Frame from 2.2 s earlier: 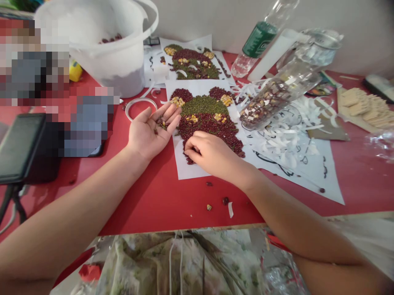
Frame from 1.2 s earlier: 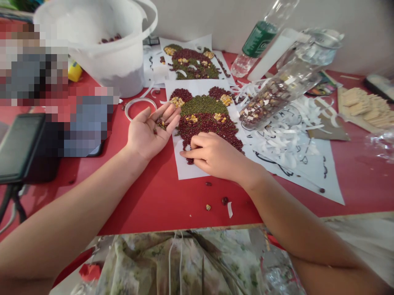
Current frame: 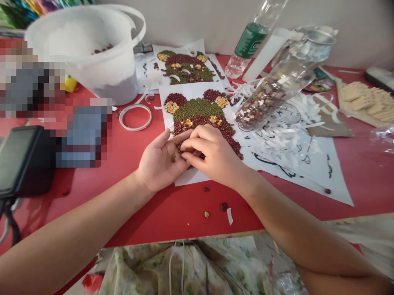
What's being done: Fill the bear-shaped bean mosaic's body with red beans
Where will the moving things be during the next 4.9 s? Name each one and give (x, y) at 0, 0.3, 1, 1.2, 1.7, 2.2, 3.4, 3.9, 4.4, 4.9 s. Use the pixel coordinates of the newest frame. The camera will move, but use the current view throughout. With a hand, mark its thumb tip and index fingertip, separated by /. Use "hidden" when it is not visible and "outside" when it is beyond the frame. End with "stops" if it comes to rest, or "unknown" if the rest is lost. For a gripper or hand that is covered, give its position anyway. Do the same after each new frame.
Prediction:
small handful of green and mixed beans: (177, 152) (178, 155) (167, 141) hidden hidden hidden (159, 138) (176, 146) (177, 148) (168, 140)
left hand: (172, 129)/(198, 127) (174, 132)/(199, 129) (165, 125)/(180, 121) (186, 138)/(188, 141) (189, 137)/(184, 145) (170, 124)/(174, 129) (161, 124)/(169, 123) (166, 125)/(189, 122) (168, 126)/(193, 124) (168, 128)/(193, 125)
right hand: (184, 150)/(184, 156) (187, 150)/(189, 155) (194, 140)/(192, 144) (196, 135)/(193, 140) (195, 137)/(190, 142) (184, 155)/(185, 159) (196, 142)/(189, 148) (190, 144)/(183, 144) (190, 147)/(187, 153) (173, 156)/(172, 162)

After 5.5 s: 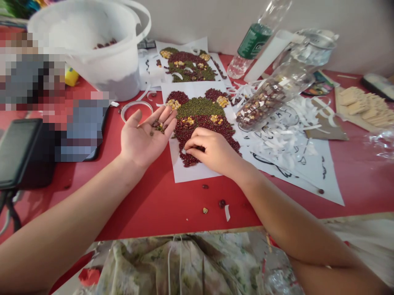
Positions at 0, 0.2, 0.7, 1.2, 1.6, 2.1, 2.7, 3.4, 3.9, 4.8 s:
small handful of green and mixed beans: (158, 127) (158, 127) (159, 127) (159, 127) (159, 128) (159, 128) (158, 129) (177, 142) (177, 143) hidden
left hand: (142, 110)/(161, 104) (142, 110)/(160, 104) (144, 109)/(162, 106) (143, 109)/(161, 105) (144, 109)/(162, 106) (145, 110)/(162, 106) (145, 111)/(162, 108) (165, 120)/(188, 121) (166, 119)/(190, 122) (174, 127)/(204, 128)
right hand: (187, 149)/(185, 153) (186, 149)/(182, 153) (185, 151)/(181, 154) (187, 153)/(184, 156) (185, 151)/(183, 154) (184, 149)/(183, 154) (189, 153)/(186, 159) (192, 143)/(187, 148) (188, 148)/(184, 154) (191, 158)/(191, 160)

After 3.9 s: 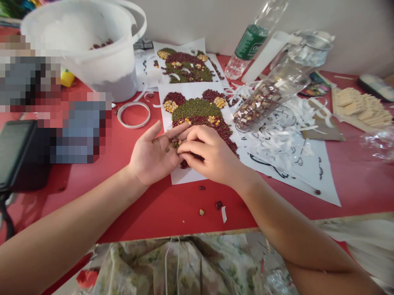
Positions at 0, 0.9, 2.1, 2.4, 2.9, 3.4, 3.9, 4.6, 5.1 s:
small handful of green and mixed beans: (174, 144) hidden (178, 146) (176, 146) (174, 142) (155, 127) (157, 130) stops
left hand: (163, 121)/(187, 124) (171, 129)/(201, 130) (171, 126)/(194, 130) (170, 123)/(191, 129) (167, 122)/(188, 124) (146, 111)/(163, 109) (147, 114)/(161, 112) stops
right hand: (184, 150)/(180, 155) (187, 159)/(187, 162) (197, 134)/(193, 140) (193, 135)/(191, 142) (190, 135)/(187, 140) (192, 135)/(192, 141) (187, 149)/(182, 152) stops

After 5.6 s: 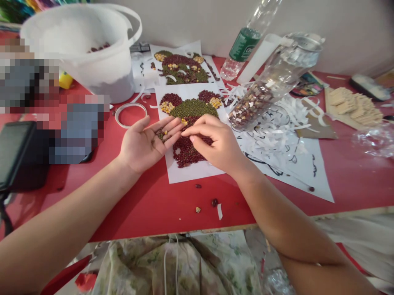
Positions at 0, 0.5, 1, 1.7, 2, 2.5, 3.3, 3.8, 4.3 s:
clear plastic bottle of mixed beans: (265, 98) (265, 98) (265, 98) (265, 98) (265, 98) (265, 98) (249, 93) (186, 126) (201, 133)
small handful of green and mixed beans: (161, 134) (176, 149) (175, 148) (158, 134) (158, 134) (151, 128) (137, 117) (181, 92) hidden
left hand: (151, 116)/(170, 115) (166, 127)/(191, 127) (166, 126)/(191, 128) (148, 117)/(162, 112) (147, 117)/(161, 112) (140, 115)/(153, 108) (127, 103)/(139, 93) (177, 54)/(214, 38) (251, 106)/(258, 60)
right hand: (193, 138)/(181, 142) (184, 143)/(182, 149) (188, 140)/(187, 146) (181, 148)/(179, 153) (182, 151)/(181, 156) (187, 144)/(183, 150) (226, 117)/(250, 79) (189, 145)/(193, 108) (191, 143)/(194, 108)

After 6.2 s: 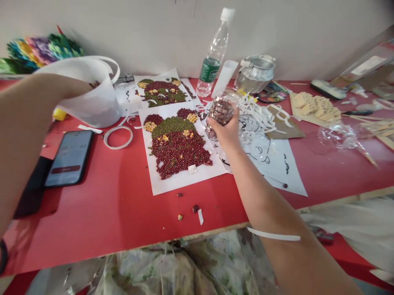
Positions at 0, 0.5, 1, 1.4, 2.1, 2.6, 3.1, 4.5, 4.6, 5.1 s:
handful of dark red beans: hidden hidden hidden (157, 162) (157, 164) (156, 168) (139, 151) (142, 151) stops
right hand: (208, 120)/(227, 100) (207, 120)/(231, 97) (224, 115)/(260, 82) (163, 169)/(155, 142) (175, 152)/(168, 147) (164, 160)/(162, 166) (170, 151)/(168, 156) (167, 169)/(165, 171) (167, 168)/(164, 171) (168, 167)/(162, 171)

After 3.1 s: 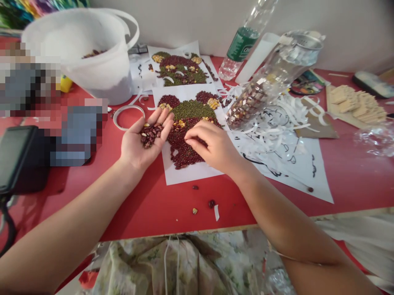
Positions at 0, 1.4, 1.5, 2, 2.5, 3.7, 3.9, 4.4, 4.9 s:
handful of dark red beans: (151, 134) (154, 135) (154, 135) (154, 136) (154, 135) (172, 156) (172, 156) (172, 160) (172, 162)
left hand: (145, 118)/(158, 107) (147, 119)/(160, 109) (148, 119)/(159, 110) (148, 119)/(159, 111) (148, 119)/(161, 110) (170, 137)/(189, 129) (172, 137)/(190, 129) (175, 141)/(183, 138) (175, 142)/(180, 142)
right hand: (188, 138)/(186, 143) (181, 158)/(177, 160) (182, 157)/(177, 159) (182, 156)/(174, 159) (181, 157)/(175, 157) (184, 150)/(181, 152) (186, 148)/(183, 151) (181, 150)/(178, 155) (180, 150)/(177, 157)

